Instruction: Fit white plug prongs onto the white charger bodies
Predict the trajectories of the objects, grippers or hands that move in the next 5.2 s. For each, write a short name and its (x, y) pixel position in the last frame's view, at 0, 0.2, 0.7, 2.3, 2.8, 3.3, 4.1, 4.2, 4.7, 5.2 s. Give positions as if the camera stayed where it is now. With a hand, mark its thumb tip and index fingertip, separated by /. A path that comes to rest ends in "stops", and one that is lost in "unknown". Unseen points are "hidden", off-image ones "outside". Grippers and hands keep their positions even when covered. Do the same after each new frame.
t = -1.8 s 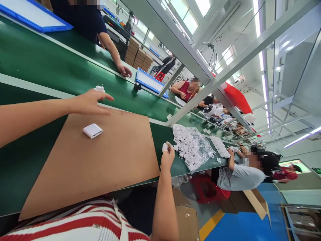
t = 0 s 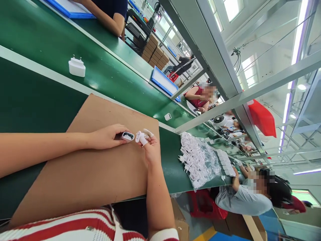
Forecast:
white charger body: (127, 137) (127, 136) (124, 136) (131, 93) (88, 68) stops
white plug prong cap: (141, 138) (141, 137) (128, 137) (134, 89) (89, 61) stops
white charger body: (168, 116) (168, 116) (168, 116) (168, 116) (168, 116) (156, 105) (133, 140) (133, 140) (135, 140) (139, 145)
white plug prong cap: hidden hidden hidden hidden (173, 145) (176, 147) (139, 139) (139, 139) (138, 139) (136, 137)
left hand: (129, 142)/(132, 136) (130, 142)/(132, 134) (129, 142)/(127, 140) (126, 96)/(120, 87) (141, 96)/(140, 80) (153, 106)/(151, 104) (135, 146)/(132, 142) (135, 146)/(132, 142) (136, 146)/(130, 143) (136, 144)/(134, 138)
right hand: (141, 136)/(143, 130) (140, 136)/(142, 135) (131, 138)/(129, 132) (182, 153)/(184, 152) (173, 144)/(171, 139) (177, 145)/(177, 142) (140, 138)/(138, 135) (139, 141)/(136, 136) (140, 145)/(136, 144) (139, 138)/(144, 128)

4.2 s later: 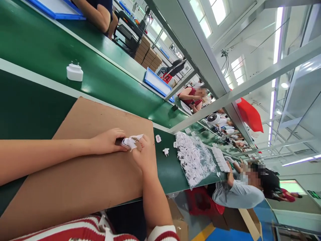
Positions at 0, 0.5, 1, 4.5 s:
white charger body: (125, 143) (128, 144) (134, 152) hidden
right hand: (133, 144)/(129, 139) (134, 148)/(129, 147) (132, 141)/(137, 131) unknown

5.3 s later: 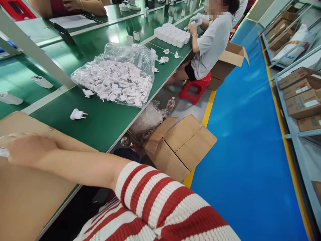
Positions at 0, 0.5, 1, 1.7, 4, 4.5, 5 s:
white plug prong cap: (3, 152) (1, 157) outside (19, 147) hidden hidden (8, 154)
right hand: outside (10, 163)/outside outside (19, 147)/(12, 143) unknown

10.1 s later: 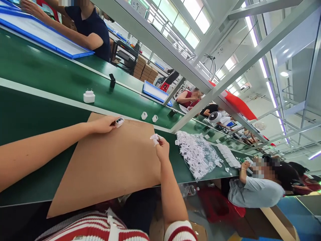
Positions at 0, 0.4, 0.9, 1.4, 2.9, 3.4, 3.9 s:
white charger body: (119, 123) (131, 129) (131, 131) (130, 138) stops
white plug prong cap: (155, 139) (139, 129) (138, 131) (139, 135) (136, 137) stops
left hand: (118, 129)/(122, 120) (130, 133)/(129, 126) (131, 133)/(130, 128) (132, 141)/(135, 131) (134, 141)/(131, 140) (133, 142)/(129, 141) (133, 143)/(128, 142)
right hand: (154, 139)/(153, 136) (138, 130)/(137, 125) (138, 129)/(139, 128) (140, 131)/(142, 127) (138, 139)/(130, 134) stops

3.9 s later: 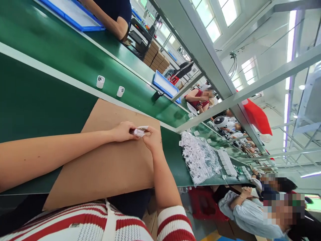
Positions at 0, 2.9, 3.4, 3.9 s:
white charger body: (137, 133) hidden (87, 69) (87, 69)
white plug prong cap: (142, 132) hidden (87, 63) (87, 63)
white charger body: (100, 82) hidden (142, 125) (138, 124)
white charger body: (120, 91) hidden (152, 137) (148, 136)
white plug prong cap: hidden (182, 135) (173, 142) (152, 136)
right hand: (145, 135)/(138, 129) (183, 137)/(184, 135) (173, 140)/(175, 137) (151, 135)/(151, 129)

